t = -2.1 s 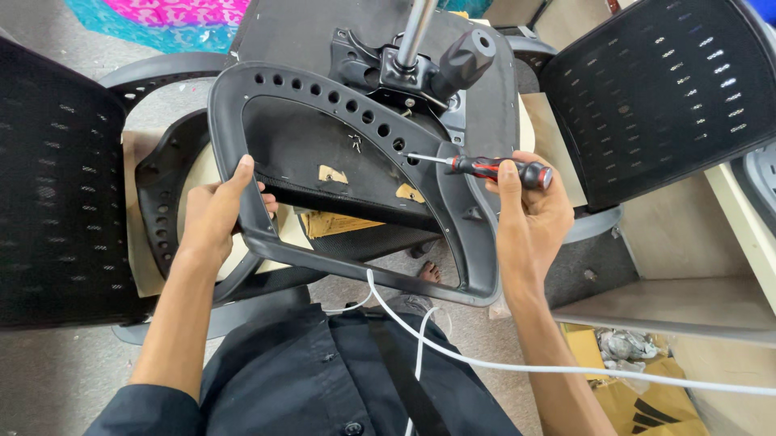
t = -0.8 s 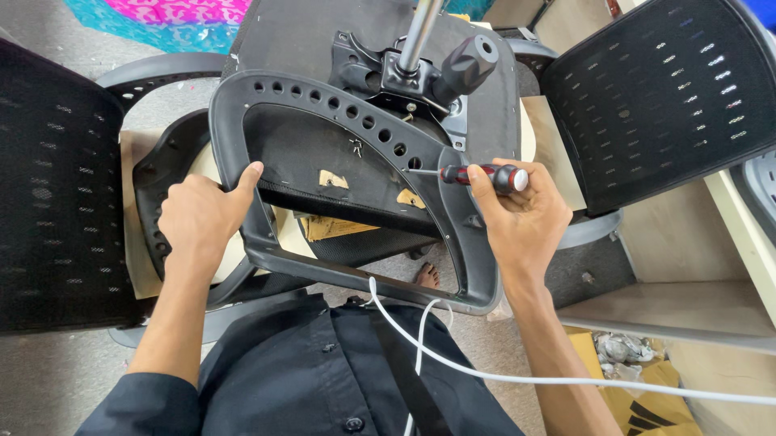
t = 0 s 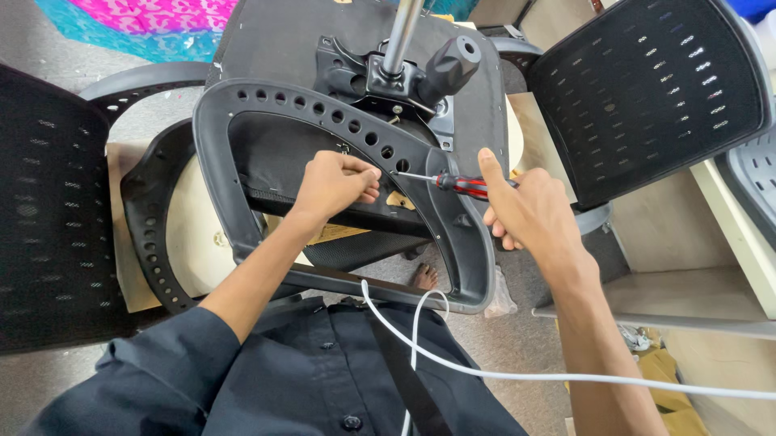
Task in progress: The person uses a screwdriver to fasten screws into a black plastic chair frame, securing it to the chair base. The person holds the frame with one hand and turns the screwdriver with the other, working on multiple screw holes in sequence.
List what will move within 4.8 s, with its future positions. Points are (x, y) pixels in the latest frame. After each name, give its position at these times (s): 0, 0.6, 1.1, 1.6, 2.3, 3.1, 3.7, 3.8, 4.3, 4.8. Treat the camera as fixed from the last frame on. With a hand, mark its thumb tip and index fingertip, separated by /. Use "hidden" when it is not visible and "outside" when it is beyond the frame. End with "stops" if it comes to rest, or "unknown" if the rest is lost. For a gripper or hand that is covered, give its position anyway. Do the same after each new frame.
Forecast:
red and black screwdriver: (467, 185) (456, 184) (447, 180) (434, 177) (436, 161) (439, 155) (436, 162) (441, 159) (437, 158) (432, 158)
left hand: (376, 175)/(376, 176) (418, 186)/(425, 173) (383, 165)/(384, 157) (376, 159)/(380, 174) (376, 160)/(381, 178) stops
right hand: (483, 154)/(495, 219) (463, 152)/(477, 215) (444, 195)/(450, 171) (439, 168)/(449, 176) (438, 171)/(434, 151) (436, 173)/(440, 154) (433, 149)/(448, 150) (422, 163)/(443, 143) (437, 170)/(443, 158) (428, 144)/(436, 137)

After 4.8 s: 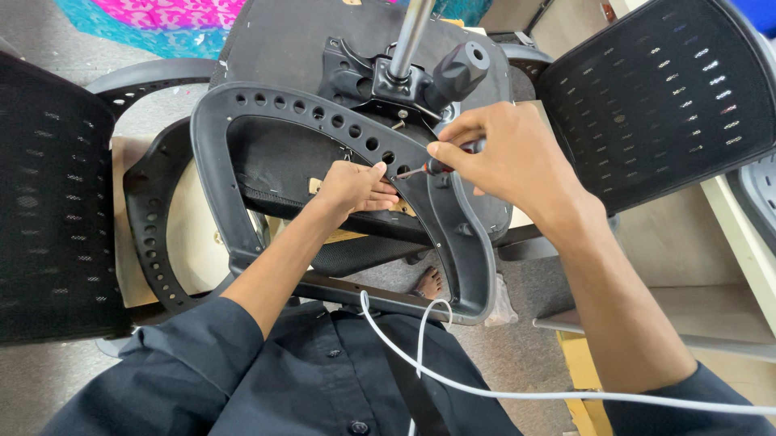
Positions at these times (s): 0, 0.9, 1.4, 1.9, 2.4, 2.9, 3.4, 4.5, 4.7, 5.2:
red and black screwdriver: (441, 163) (445, 166) (436, 172) (440, 166) (438, 170) (441, 167) (437, 171) (439, 164) (425, 172) (446, 166)
right hand: (437, 149)/(446, 142) (437, 174)/(457, 149) (432, 183)/(435, 160) (428, 164)/(445, 160) (434, 179)/(435, 165) (430, 162)/(453, 144) (440, 185)/(438, 169) (423, 168)/(429, 160) (431, 158)/(434, 170) (453, 185)/(442, 156)

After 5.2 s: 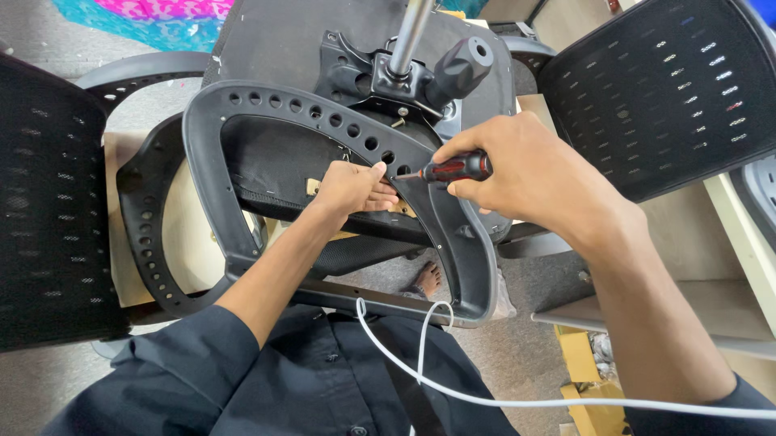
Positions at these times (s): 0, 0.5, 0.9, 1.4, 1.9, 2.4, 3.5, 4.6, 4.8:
red and black screwdriver: (450, 170) (431, 184) (447, 174) (432, 175) (450, 161) (433, 165) (428, 170) (430, 169) (437, 162)
right hand: (457, 189)/(445, 158) (433, 174)/(442, 195) (443, 193)/(446, 154) (449, 157)/(446, 177) (443, 180)/(454, 149) (439, 171)/(442, 161) (436, 168)/(442, 168) (432, 168)/(439, 170) (430, 180)/(443, 155)

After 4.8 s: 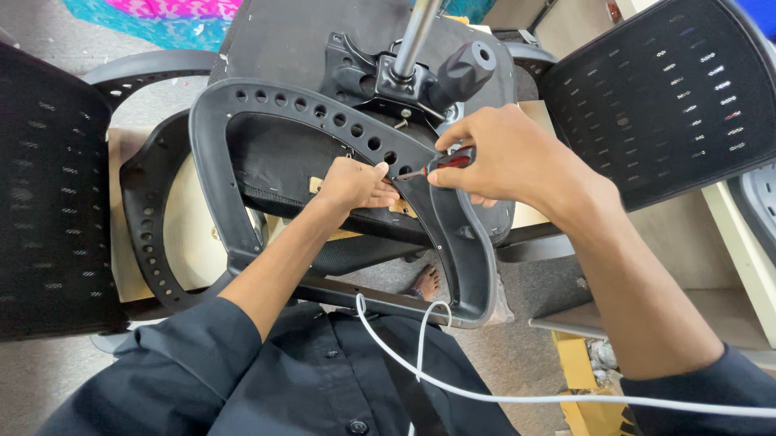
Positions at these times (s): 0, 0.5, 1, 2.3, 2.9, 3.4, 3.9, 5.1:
right hand: (436, 179)/(449, 156) (450, 182)/(440, 161) (454, 186)/(429, 140) (435, 173)/(435, 158) (429, 158)/(436, 119) (441, 155)/(450, 159) (457, 184)/(436, 159) (435, 157)/(447, 161)

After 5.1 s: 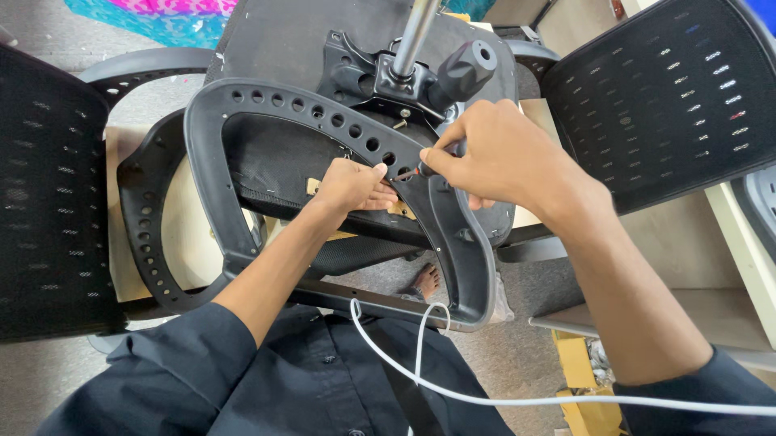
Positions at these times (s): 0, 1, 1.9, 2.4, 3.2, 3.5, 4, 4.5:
right hand: (432, 156)/(445, 160) (429, 161)/(438, 166) (438, 178)/(436, 158) (433, 173)/(440, 144) (430, 172)/(441, 174) (424, 167)/(446, 151) (440, 175)/(433, 152) (428, 157)/(428, 160)

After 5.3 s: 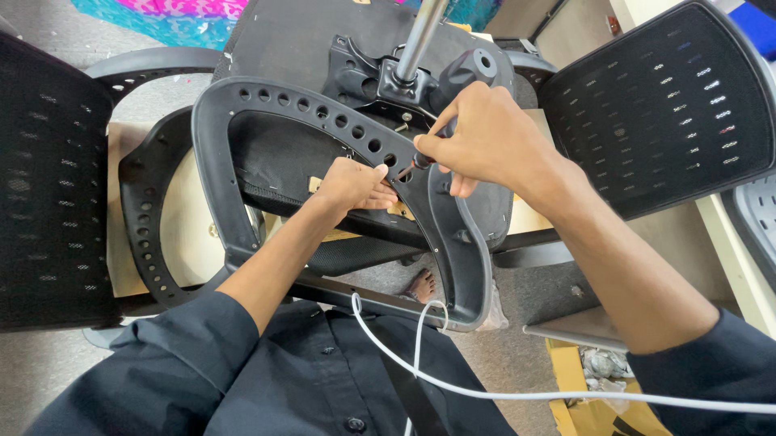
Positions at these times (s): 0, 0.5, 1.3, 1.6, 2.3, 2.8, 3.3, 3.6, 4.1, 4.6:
red and black screwdriver: (424, 157) (439, 156) (428, 156) (435, 156) (421, 160) (430, 153) (428, 149) (435, 150) (423, 157) (441, 145)
right hand: (423, 143)/(436, 156) (431, 178)/(417, 143) (433, 160)/(441, 154) (448, 170)/(432, 146) (427, 153)/(431, 153) (436, 166)/(418, 147) (428, 162)/(424, 141) (444, 168)/(422, 144) (427, 146)/(434, 154) (443, 168)/(424, 127)

